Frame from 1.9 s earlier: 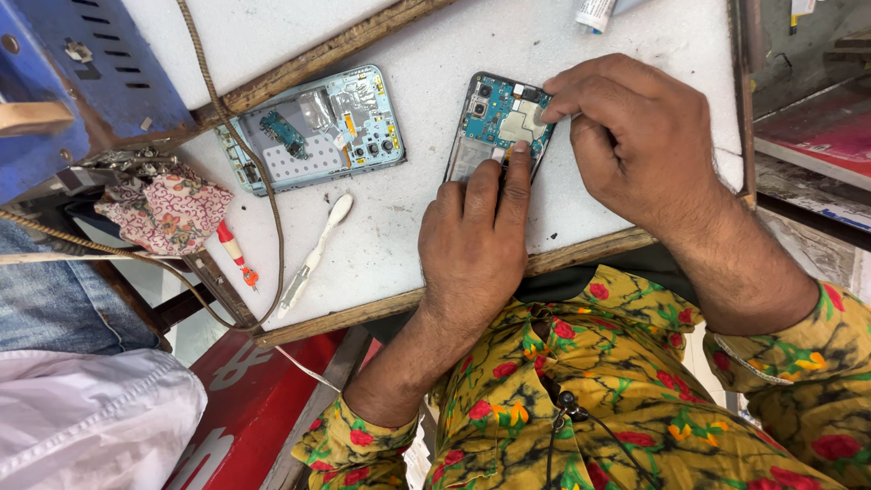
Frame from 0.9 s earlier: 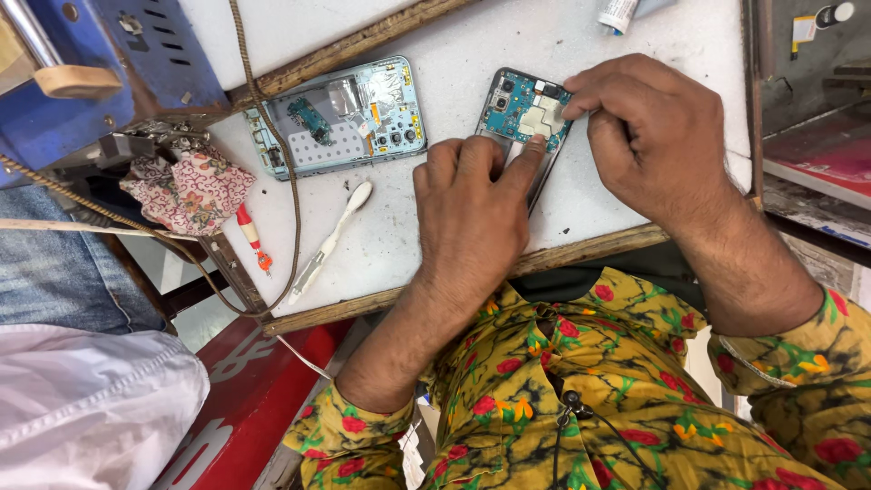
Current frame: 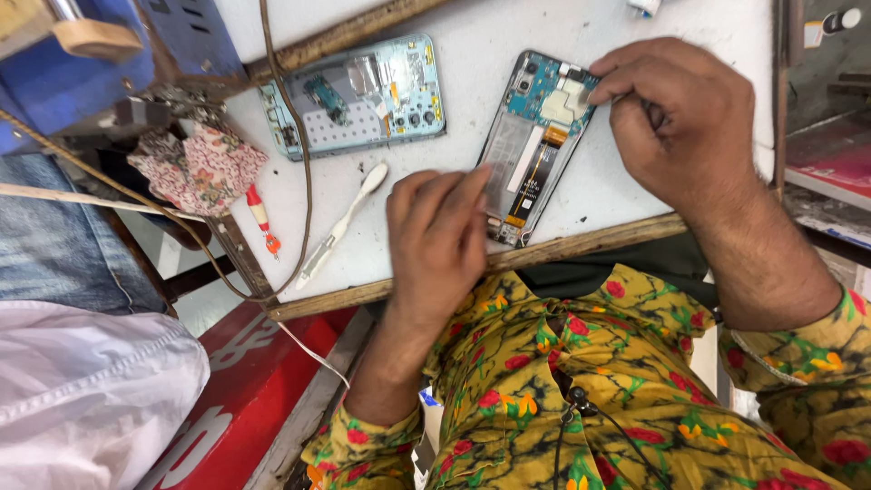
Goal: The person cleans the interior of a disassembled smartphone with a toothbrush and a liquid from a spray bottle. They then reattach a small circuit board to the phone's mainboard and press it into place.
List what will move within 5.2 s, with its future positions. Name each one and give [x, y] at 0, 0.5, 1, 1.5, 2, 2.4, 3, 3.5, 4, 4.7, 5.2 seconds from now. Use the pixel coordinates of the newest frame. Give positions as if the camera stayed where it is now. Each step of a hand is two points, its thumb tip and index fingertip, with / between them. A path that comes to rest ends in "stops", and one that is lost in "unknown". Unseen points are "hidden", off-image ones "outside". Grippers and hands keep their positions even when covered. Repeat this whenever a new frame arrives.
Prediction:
small teal circuit board: [325, 98] [325, 98] [325, 98] [340, 106] [503, 178] [530, 108] [576, 48] [560, 75] [552, 78] stops
clear spray bottle: hidden hidden hidden hidden hidden outside [454, 106] [436, 235] [384, 204] [508, 185] [509, 190]
left hand: [482, 204]/[491, 165] [479, 243]/[477, 207] [333, 143]/[296, 98] [354, 138]/[311, 91] [497, 231]/[459, 188] [479, 139]/[420, 74] outside [436, 260]/[394, 126] [416, 224]/[326, 171] [540, 205]/[520, 113] [529, 200]/[519, 130]
right hand: [632, 90]/[605, 97] [634, 89]/[599, 98] [637, 83]/[600, 85] [629, 88]/[601, 90] [598, 98]/[511, 78] [661, 6]/outside outside outside outside [766, 10]/outside [779, 7]/outside

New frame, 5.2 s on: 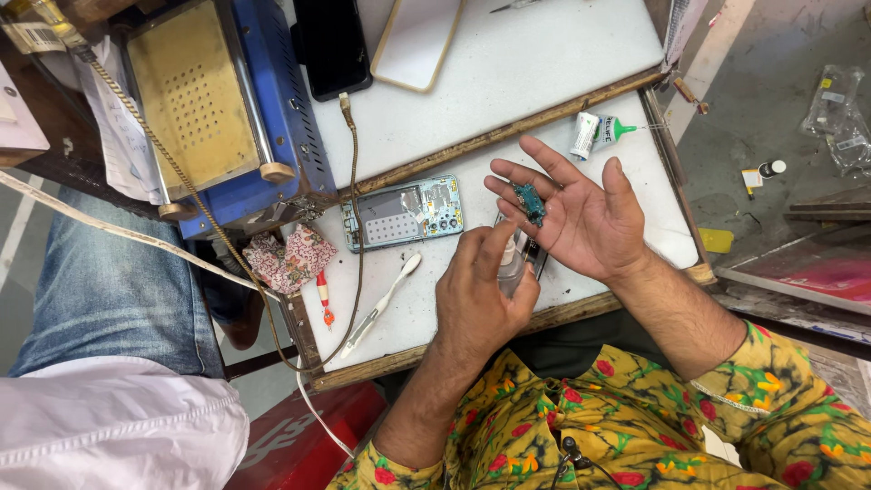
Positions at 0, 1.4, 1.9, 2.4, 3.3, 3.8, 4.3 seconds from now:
small teal circuit board: [529, 201] [567, 203] [568, 198] [552, 207] [555, 207] [564, 217] [557, 227]
clear spray bottle: [510, 261] [387, 131] [376, 124] stops
white toothbrush: [381, 304] [381, 304] [381, 304] [534, 249] [530, 241] [521, 235] [533, 229]
left hand: [524, 268]/[510, 219] [425, 135]/[347, 101] [413, 273]/[384, 244] [512, 281]/[540, 234] [532, 257]/[568, 211] [528, 276]/[561, 223] [551, 274]/[542, 213]
right hand: [619, 156]/[522, 140] [578, 161]/[546, 131] [604, 148]/[563, 150] [610, 153]/[531, 156] [641, 136]/[527, 133] [642, 146]/[538, 126] [635, 164]/[557, 121]

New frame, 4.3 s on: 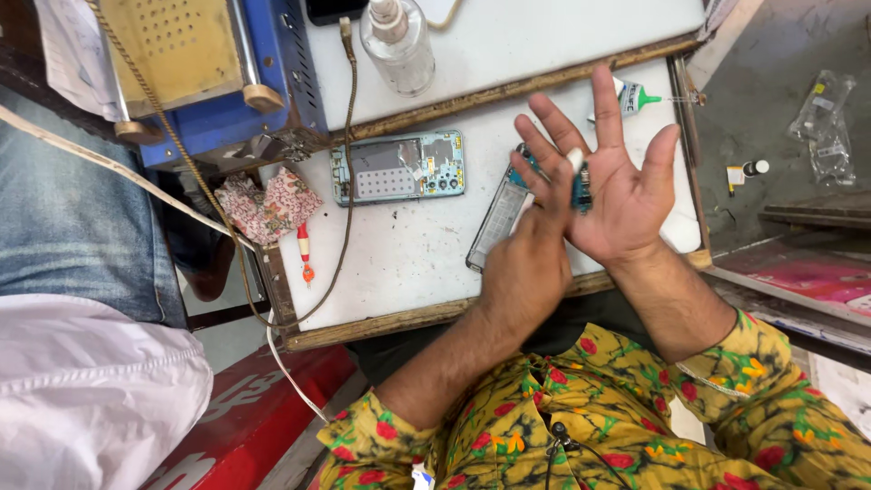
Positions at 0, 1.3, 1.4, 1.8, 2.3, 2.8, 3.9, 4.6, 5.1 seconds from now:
small teal circuit board: [581, 189] [565, 235] [558, 242] [563, 242] [563, 236] [550, 241] [556, 228] [545, 215] [557, 221]
white toothbrush: [558, 188] [535, 231] [552, 243] [559, 266] [532, 232] [536, 261] [532, 217] [554, 227] [543, 199]
left hand: [562, 240]/[568, 172] [529, 281]/[532, 229] [524, 278]/[538, 234] [528, 291]/[548, 236] [523, 286]/[543, 236] [512, 290]/[538, 237] [515, 280]/[539, 223] [521, 272]/[541, 219] [518, 269]/[545, 213]
right hand: [686, 126]/[600, 69] [598, 255]/[533, 222] [587, 262]/[533, 226] [599, 259]/[539, 226] [591, 262]/[533, 225] [585, 266]/[526, 226] [584, 256]/[527, 218] [584, 238]/[524, 205] [584, 239]/[528, 202]

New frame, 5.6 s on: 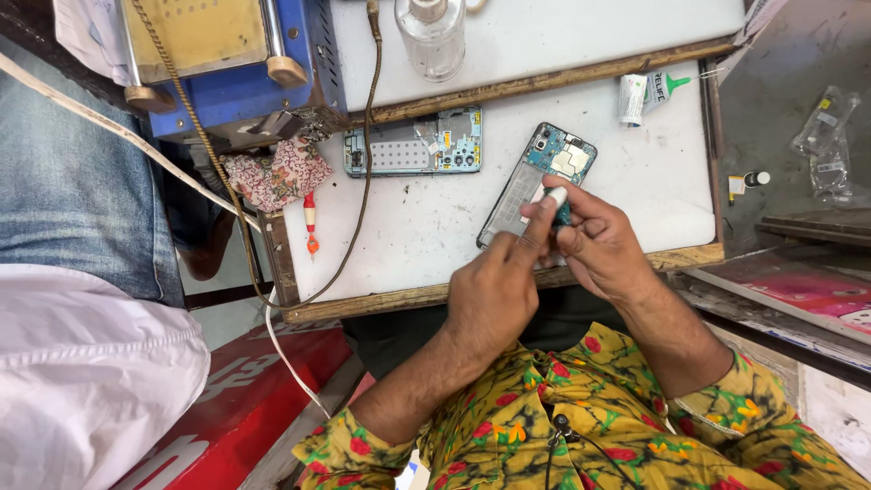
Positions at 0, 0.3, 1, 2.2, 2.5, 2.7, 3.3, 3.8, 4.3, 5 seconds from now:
small teal circuit board: [562, 214] [547, 199] [559, 193] [590, 190] [596, 200] [573, 217] [585, 219] [592, 212] [583, 198] [589, 245]
white toothbrush: [548, 206] [535, 229] [531, 215] outside [480, 446] [542, 240] [544, 259] [555, 261] [559, 232] [544, 238]
left hand: [526, 266]/[549, 207] [525, 262]/[550, 209] [505, 257]/[542, 206] [503, 325]/[502, 257] [491, 315]/[499, 254] [517, 286]/[544, 234] [547, 278]/[575, 221] [551, 284]/[586, 229] [552, 272]/[585, 219] [570, 258]/[556, 240]
right hand: [572, 234]/[548, 184] [563, 215]/[543, 172] [573, 202]/[549, 174] [605, 183]/[597, 169] [635, 180]/[615, 186] [598, 205]/[570, 169] [654, 185]/[576, 155] [710, 198]/[601, 137] [681, 209]/[597, 155] [644, 186]/[579, 155]

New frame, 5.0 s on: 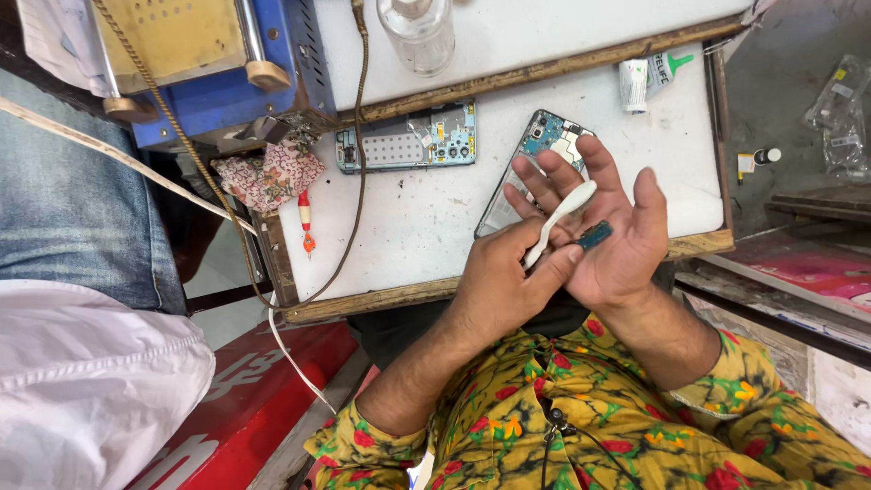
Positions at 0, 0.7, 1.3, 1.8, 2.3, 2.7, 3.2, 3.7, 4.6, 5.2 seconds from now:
small teal circuit board: [593, 235] [611, 226] [629, 224] [622, 221] [616, 218] [611, 216] [600, 222] [597, 224] [593, 228] hidden
white toothbrush: [547, 229] [550, 260] [550, 270] [563, 246] [580, 225] [551, 261] [548, 257] [555, 244] [591, 223] [552, 257]
left hand: [574, 249]/[559, 230] [545, 280]/[587, 238] [543, 284]/[592, 242] [547, 288]/[591, 241] [541, 280]/[589, 238] [537, 283]/[579, 233] [542, 284]/[578, 236] [541, 289]/[577, 242] [575, 253]/[567, 191] [545, 289]/[573, 236]
right hand: [650, 174]/[583, 142] [670, 153]/[630, 208] [697, 146]/[648, 205] [691, 150]/[620, 202] [679, 155]/[604, 213] [679, 148]/[596, 166] [660, 154]/[590, 148] [657, 154]/[587, 169] [677, 154]/[610, 147] [663, 160]/[587, 175]

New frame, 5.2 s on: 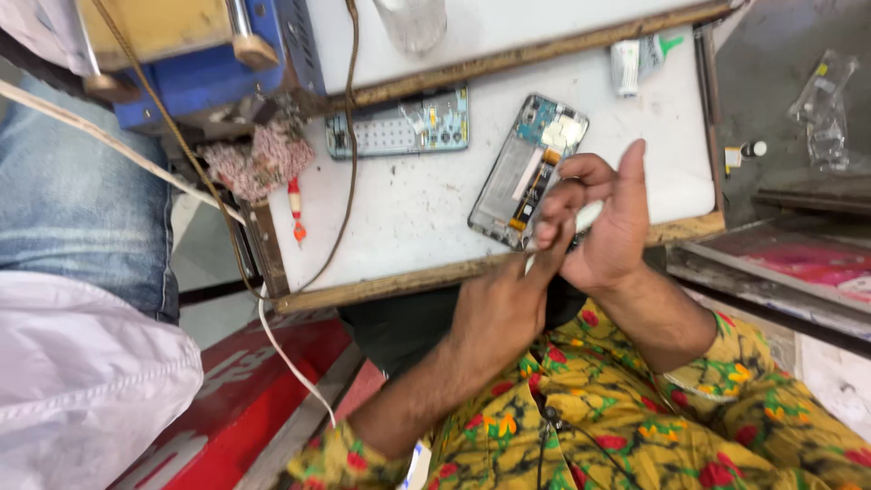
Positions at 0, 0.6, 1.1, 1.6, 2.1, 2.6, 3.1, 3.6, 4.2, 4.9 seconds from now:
small teal circuit board: hidden hidden [584, 234] [604, 206] [607, 200] [607, 215] hidden hidden [493, 230] [494, 240]
white toothbrush: [551, 245] [546, 237] [543, 247] [545, 265] [550, 253] [320, 222] [322, 211] stops
left hand: [544, 279]/[572, 225] [543, 281]/[576, 224] [539, 282]/[573, 227] [540, 283]/[569, 222] [538, 278]/[570, 223] [362, 216]/[354, 186] [562, 259]/[565, 237] [520, 344]/[524, 332] [491, 239]/[482, 213] [498, 252]/[487, 220]
right hand: [664, 147]/[587, 163] [669, 142]/[586, 139] [685, 143]/[598, 142] [696, 131]/[617, 141] [689, 131]/[613, 140] [726, 123]/[650, 126] [712, 194]/[589, 206] [751, 150]/[735, 149] [601, 325]/[593, 301] [531, 263]/[532, 242]

